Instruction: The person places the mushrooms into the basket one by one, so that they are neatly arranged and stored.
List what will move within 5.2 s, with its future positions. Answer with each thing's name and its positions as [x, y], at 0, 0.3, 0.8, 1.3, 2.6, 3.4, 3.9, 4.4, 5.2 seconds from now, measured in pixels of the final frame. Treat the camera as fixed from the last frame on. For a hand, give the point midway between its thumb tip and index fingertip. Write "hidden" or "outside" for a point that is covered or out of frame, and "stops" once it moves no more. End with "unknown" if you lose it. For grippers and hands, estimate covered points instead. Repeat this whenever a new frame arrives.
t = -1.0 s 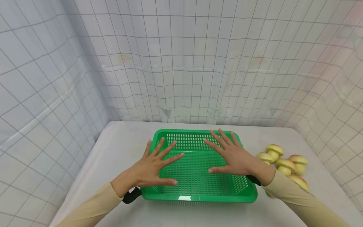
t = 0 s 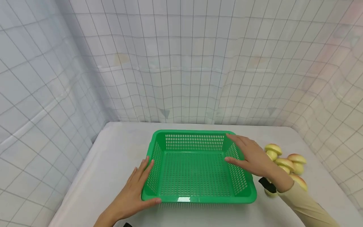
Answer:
yellow toy mushroom with reddish cap: [299, 183] [299, 183] [299, 183] [299, 183] [289, 184] [290, 185] [290, 185] [291, 186] [293, 180]
right hand: [221, 147] [241, 143] [270, 153] [286, 167] [292, 180] unknown

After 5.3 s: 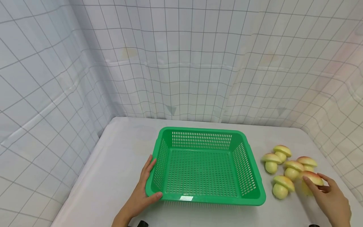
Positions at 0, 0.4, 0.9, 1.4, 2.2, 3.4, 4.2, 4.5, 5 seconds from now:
yellow toy mushroom with reddish cap: [310, 182] [304, 169] [284, 151] [263, 136] [221, 128] [187, 146] [180, 153] stops
right hand: [308, 176] [300, 165] [280, 148] [257, 135] [215, 128] [179, 144] [171, 151] stops

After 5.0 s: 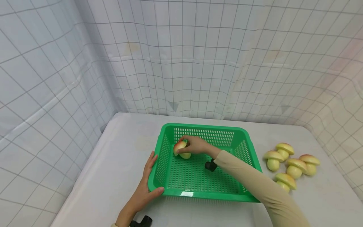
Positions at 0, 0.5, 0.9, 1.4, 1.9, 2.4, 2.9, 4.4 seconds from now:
right hand: [172, 147] [173, 146] [174, 146] [192, 138] [244, 131] [269, 156] [279, 167] [281, 178]

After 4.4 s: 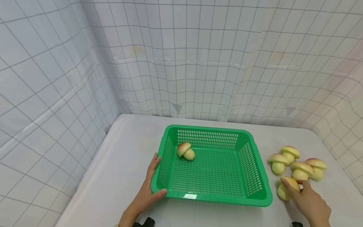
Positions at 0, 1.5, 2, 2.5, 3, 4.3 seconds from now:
yellow toy mushroom with reddish cap: [288, 188] [290, 182] [289, 172] [282, 161] [269, 155] [238, 139]
right hand: [286, 182] [291, 177] [290, 169] [281, 158] [267, 151] [232, 135]

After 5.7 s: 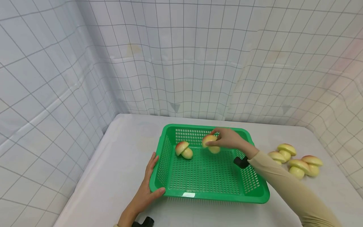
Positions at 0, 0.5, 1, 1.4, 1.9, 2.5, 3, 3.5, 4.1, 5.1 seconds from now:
yellow toy mushroom with reddish cap: [211, 144] [208, 148] stops
right hand: [203, 140] [199, 144] [198, 147] [198, 148] [199, 148] [199, 147] [200, 146] [204, 145] [235, 130] [273, 151]

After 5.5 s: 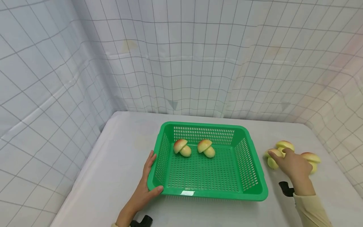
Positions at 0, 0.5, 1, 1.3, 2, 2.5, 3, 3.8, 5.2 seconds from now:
yellow toy mushroom with reddish cap: [274, 158] [274, 157] [273, 157] [272, 156] [271, 156] [271, 156] [273, 153] [274, 145] [244, 135]
right hand: [271, 151] [270, 151] [268, 150] [267, 150] [266, 150] [266, 150] [268, 148] [270, 140] [238, 131]

